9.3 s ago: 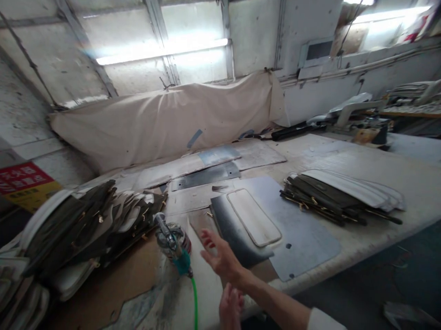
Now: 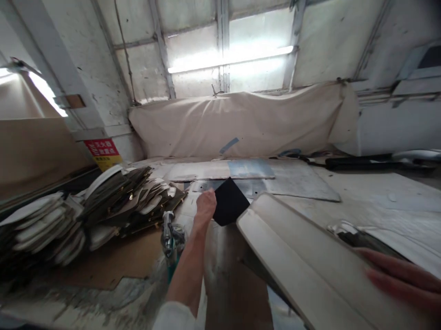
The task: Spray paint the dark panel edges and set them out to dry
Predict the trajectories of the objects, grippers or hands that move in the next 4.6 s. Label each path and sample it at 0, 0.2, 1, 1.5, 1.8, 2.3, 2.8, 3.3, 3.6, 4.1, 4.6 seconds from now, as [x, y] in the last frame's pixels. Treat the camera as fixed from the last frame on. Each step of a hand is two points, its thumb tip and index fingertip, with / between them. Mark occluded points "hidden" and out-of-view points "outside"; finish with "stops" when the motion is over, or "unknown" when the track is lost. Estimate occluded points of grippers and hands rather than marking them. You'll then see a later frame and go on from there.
olive bag panel with white flap: hidden [250, 268] [259, 248] [260, 252] [260, 254] [254, 251] [263, 256] [268, 257] [268, 256] [269, 253] [264, 252]
black masking sheet with paint marks: [229, 202] [234, 189] [243, 191] [244, 197] [243, 197] [233, 195] [243, 216] [238, 259] [232, 254] [241, 260] [237, 260]
left hand: [215, 195]/[215, 198] [222, 172]/[222, 175] [231, 180]/[227, 184] [232, 184]/[227, 187] [230, 183]/[226, 187] [217, 183]/[216, 186] [230, 225]/[231, 228] [236, 307]/[238, 313] [217, 288]/[224, 294] [240, 311]/[238, 312] [246, 319]/[244, 318]

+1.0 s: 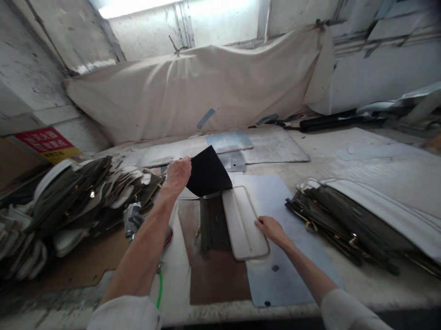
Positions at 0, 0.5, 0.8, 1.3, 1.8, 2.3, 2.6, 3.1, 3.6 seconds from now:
olive bag panel with white flap: [233, 223] [234, 226] [233, 228] [228, 227] [237, 229] [241, 229] [241, 228] [241, 226] [237, 226]
black masking sheet with paint marks: [207, 173] [209, 179] [207, 180] [197, 179] [206, 201] [213, 238] [205, 236] [216, 237] [212, 238]
left hand: [191, 164]/[189, 168] [192, 168]/[190, 172] [190, 167]/[188, 171] [176, 169]/[177, 172] [190, 214]/[194, 216] [211, 282]/[213, 285] [191, 270]/[199, 274] [216, 282]/[214, 284] [222, 287]/[219, 287]
right hand: [254, 223]/[257, 227] [256, 226]/[261, 230] [248, 225]/[251, 219] [233, 224]/[232, 216] [245, 219]/[248, 220] [244, 220]/[245, 221] unknown

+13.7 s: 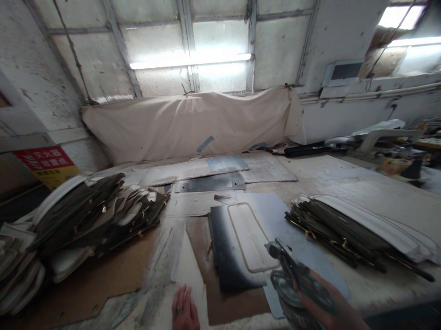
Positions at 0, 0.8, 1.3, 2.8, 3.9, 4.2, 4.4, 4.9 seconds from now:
metal spray gun with teal handle: [293, 278] [297, 304] [318, 307] outside outside outside outside outside
left hand: [189, 302]/[191, 290] [190, 305]/[190, 291] [191, 306]/[191, 291] [190, 309]/[192, 293] [192, 311]/[193, 295] stops
right hand: [296, 290]/[293, 289] [300, 318]/[294, 309] [324, 324]/[316, 308] outside outside outside outside outside

